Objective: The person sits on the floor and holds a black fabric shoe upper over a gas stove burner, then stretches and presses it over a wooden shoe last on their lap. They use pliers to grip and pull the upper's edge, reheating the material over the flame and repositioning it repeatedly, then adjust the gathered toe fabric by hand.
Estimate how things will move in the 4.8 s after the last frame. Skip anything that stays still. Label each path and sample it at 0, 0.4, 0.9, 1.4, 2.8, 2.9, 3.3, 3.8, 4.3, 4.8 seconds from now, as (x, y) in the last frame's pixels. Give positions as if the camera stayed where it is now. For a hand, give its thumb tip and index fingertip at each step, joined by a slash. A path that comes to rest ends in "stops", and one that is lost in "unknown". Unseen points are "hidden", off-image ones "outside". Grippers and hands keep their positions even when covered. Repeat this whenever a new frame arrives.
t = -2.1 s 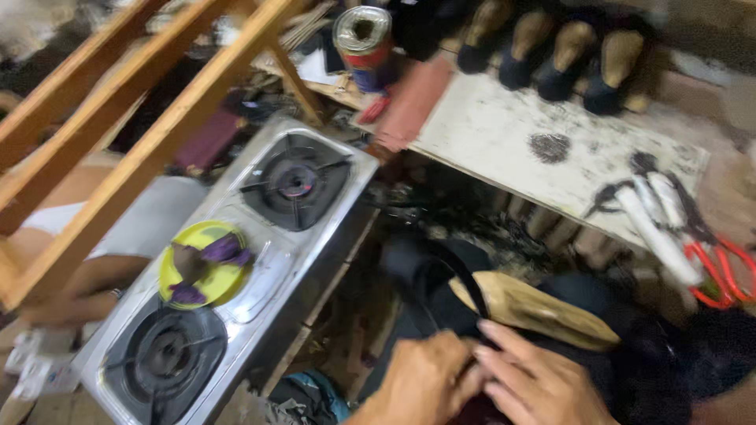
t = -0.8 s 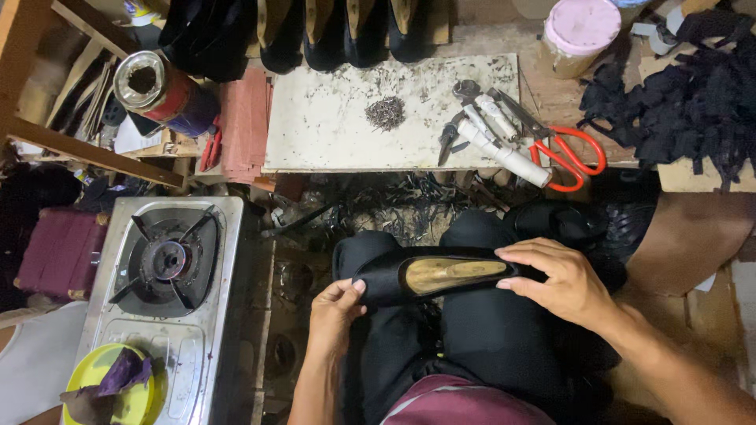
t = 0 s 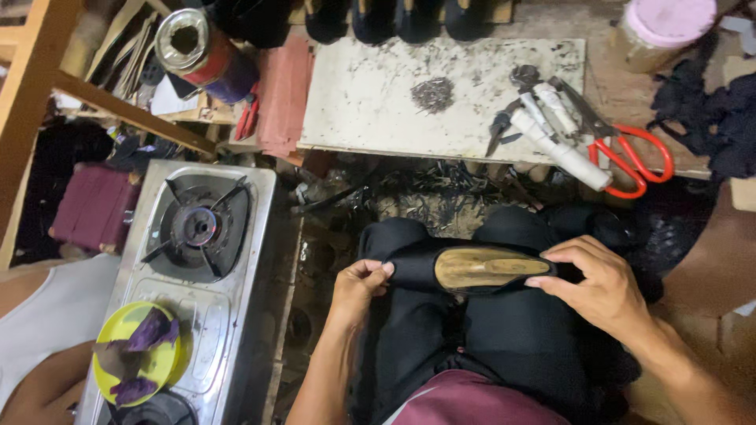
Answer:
black fabric shoe upper: (423, 266) (416, 262) (420, 279) (434, 301) (435, 286) (440, 289) (454, 312) (474, 358) (466, 340) (464, 340)
wooden shoe last: (484, 268) (480, 266) (488, 290) (489, 333) (499, 275) (504, 272) (508, 270) (440, 357) (430, 350) (428, 353)
white-handled metal pliers: (541, 97) (541, 97) (541, 97) (541, 97) (541, 97) (541, 97) (541, 97) (541, 97) (535, 93) (601, 143)
left hand: (390, 268)/(387, 271) (387, 263)/(384, 266) (377, 281)/(376, 284) (378, 320)/(376, 320) (396, 297)/(396, 296) (403, 299)/(404, 297) (423, 334)/(425, 329) (445, 321)/(448, 291) (435, 307)/(436, 282) (436, 310)/(436, 285)
right hand: (534, 284)/(549, 261) (533, 281)/(547, 258) (546, 303)/(554, 276) (559, 339)/(553, 311) (550, 292)/(564, 271) (490, 340)/(495, 325) (467, 343)/(463, 319) (451, 326)/(448, 302) (498, 104)/(529, 70) (603, 133)/(571, 138)

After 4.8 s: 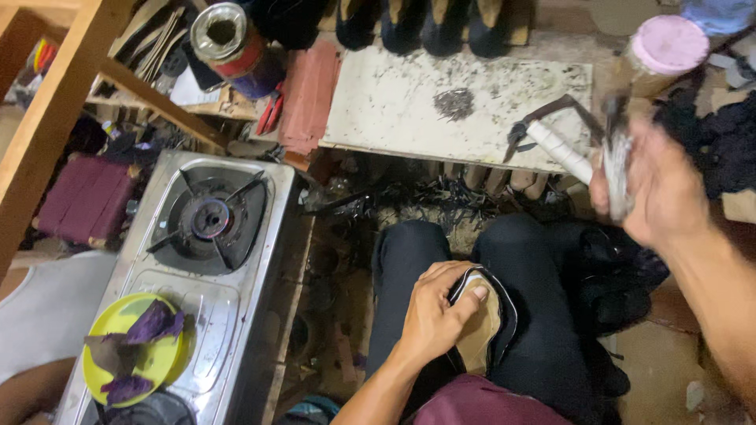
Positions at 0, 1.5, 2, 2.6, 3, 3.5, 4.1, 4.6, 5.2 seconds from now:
black fabric shoe upper: (506, 321) (537, 313) (517, 302) (515, 304) (516, 315) (508, 308) (506, 309) (512, 331) (503, 308)
wooden shoe last: (478, 328) (514, 362) (505, 356) (496, 359) (489, 357) (493, 366) (484, 349) (486, 343) (484, 355)
white-handled metal pliers: (615, 151) (545, 335) (534, 326) (529, 329) (520, 336) (514, 324) (507, 337) (591, 382) (495, 327)
left hand: (479, 292)/(475, 271) (526, 337)/(528, 296) (505, 315)/(522, 293) (497, 314)/(513, 293) (496, 308)/(500, 298) (492, 330)/(504, 292) (477, 323)/(486, 280) (472, 323)/(480, 280) (470, 329)/(478, 282)
right hand: (635, 132)/(603, 137) (552, 355)/(552, 350) (534, 349)/(532, 349) (531, 351)/(548, 373) (523, 356)/(534, 363) (515, 342)/(527, 352) (515, 357)/(518, 355) (593, 396)/(586, 385) (499, 346)/(504, 345)

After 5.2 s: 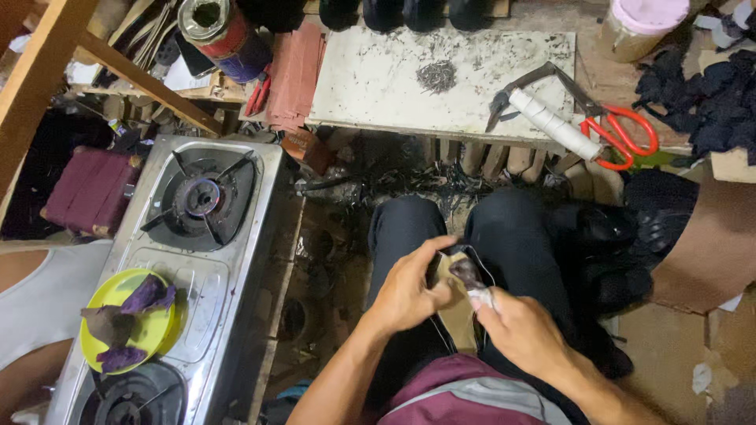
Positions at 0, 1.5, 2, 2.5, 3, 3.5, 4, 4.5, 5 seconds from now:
black fabric shoe upper: (477, 262) (412, 227) (460, 282) (456, 300) (454, 301) (523, 227) (535, 237) (413, 277) (402, 270)
wooden shoe last: (458, 309) (454, 268) (462, 355) (459, 367) (456, 367) (495, 250) (506, 261) (416, 296) (405, 284)
white-handled metal pliers: (475, 287) hidden hidden (541, 367) (541, 367) (541, 367) (531, 376) (528, 278) (507, 259)
left hand: (444, 284)/(453, 238) (409, 250)/(427, 241) (426, 310)/(441, 278) (411, 303)/(422, 304) (402, 295)/(491, 309) (500, 284)/(476, 236) (507, 294)/(489, 252) (503, 297)/(490, 269) (495, 291)/(483, 257)
right hand: (478, 304)/(483, 305) (486, 320)/(497, 279) (513, 318)/(510, 301) (508, 319)/(514, 323) (501, 302)/(492, 301) (505, 279)/(503, 264) (530, 400)/(522, 365) (529, 302)/(513, 288) (514, 279)/(516, 278)

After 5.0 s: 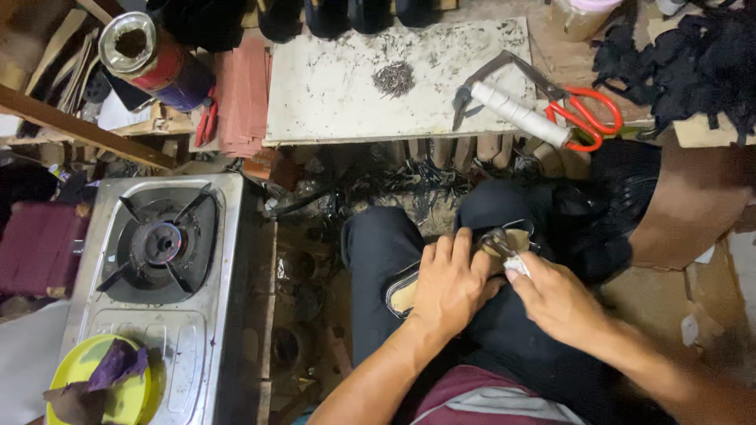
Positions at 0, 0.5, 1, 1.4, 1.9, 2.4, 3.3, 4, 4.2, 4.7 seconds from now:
black fabric shoe upper: (399, 281) (411, 274) (409, 275) (426, 300) (449, 228) (442, 240) (427, 232) (430, 227) (430, 227) (417, 293)
wooden shoe last: (405, 295) (502, 262) (410, 294) (428, 273) (449, 248) (427, 227) (428, 239) (436, 244) (439, 241) (419, 325)
white-handled metal pliers: (508, 257) (560, 250) (522, 269) (589, 282) (482, 302) (423, 322) (404, 298) (434, 347) (430, 304) (490, 321)
left hand: (497, 288)/(480, 255) (503, 293)/(491, 260) (504, 291)/(491, 260) (536, 279)/(517, 249) (396, 275)/(378, 240) (394, 305)/(386, 280) (385, 286)/(378, 261) (392, 276)/(388, 251) (391, 281)/(384, 247) (381, 301)/(373, 263)
right hand: (514, 272)/(515, 270) (549, 274)/(539, 270) (516, 287)/(522, 295) (574, 289)/(563, 296) (480, 311)/(477, 314) (446, 322)/(429, 291) (428, 304)/(429, 286) (450, 319)/(449, 299) (440, 301)/(452, 302) (496, 320)/(487, 321)

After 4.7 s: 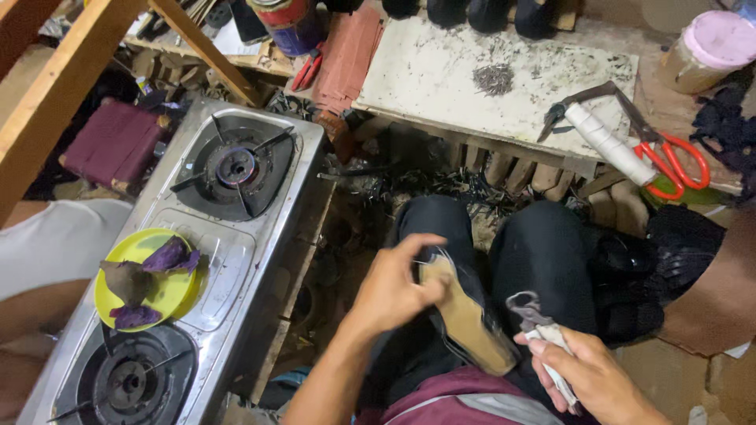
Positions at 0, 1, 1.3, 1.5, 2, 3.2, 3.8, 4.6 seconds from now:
black fabric shoe upper: (472, 289) (515, 320) (520, 336) (555, 298) (523, 343) (533, 341) (533, 349) (576, 300)
wooden shoe last: (465, 319) (532, 339) (541, 336) (548, 345) (545, 343) (553, 345) (556, 351) (552, 359)
white-handled metal pliers: (541, 335) (561, 302) (587, 324) (599, 315) (589, 313) (595, 311) (603, 318) (606, 327)
left hand: (437, 285)/(435, 249) (545, 293)/(551, 254) (549, 298)/(548, 258) (566, 309)/(559, 260) (561, 291)/(561, 262) (572, 294)/(577, 268) (574, 301)/(580, 275) (577, 310)/(585, 286)
right hand: (535, 341)/(521, 341) (598, 335)/(570, 278) (595, 352)/(576, 322) (609, 347)/(586, 316) (615, 340)/(589, 289) (629, 338)/(600, 286) (630, 346)/(608, 294) (626, 359)/(599, 309)

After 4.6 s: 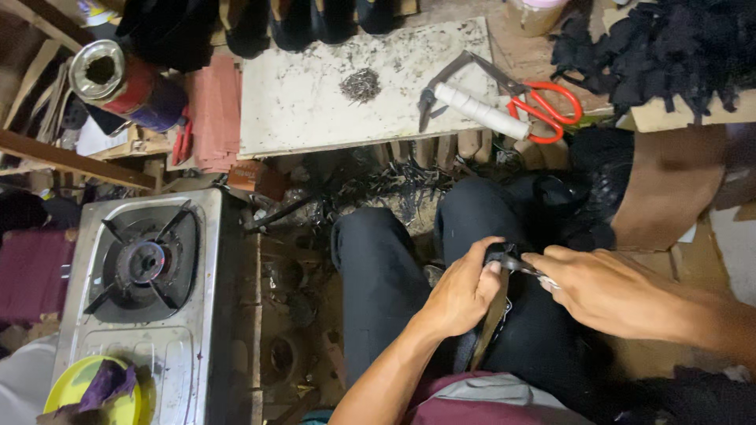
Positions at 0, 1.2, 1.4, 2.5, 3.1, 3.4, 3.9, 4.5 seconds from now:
black fabric shoe upper: (494, 257) (490, 266) (477, 257) (473, 321) (495, 265) (486, 257) (484, 261) (482, 267)
wooden shoe last: (491, 321) (485, 334) (476, 324) (490, 320) (491, 328) (485, 322) (483, 326) (481, 332)
white-handled metal pliers: (529, 270) (531, 277) (540, 292) (516, 273) (524, 274) (514, 283) (504, 285) (503, 291)
left hand: (495, 267)/(499, 240) (496, 288)/(487, 240) (479, 281)/(472, 236) (489, 285)/(491, 243) (500, 282)/(497, 247) (481, 268)/(487, 243) (479, 270)/(487, 251) (477, 278)/(485, 259)
right hand: (554, 293)/(519, 256) (548, 299)/(516, 275) (543, 321)/(542, 315) (567, 303)/(517, 253) (577, 307)/(536, 259) (523, 308)/(508, 254) (517, 311)/(508, 259) (510, 317)/(504, 261)

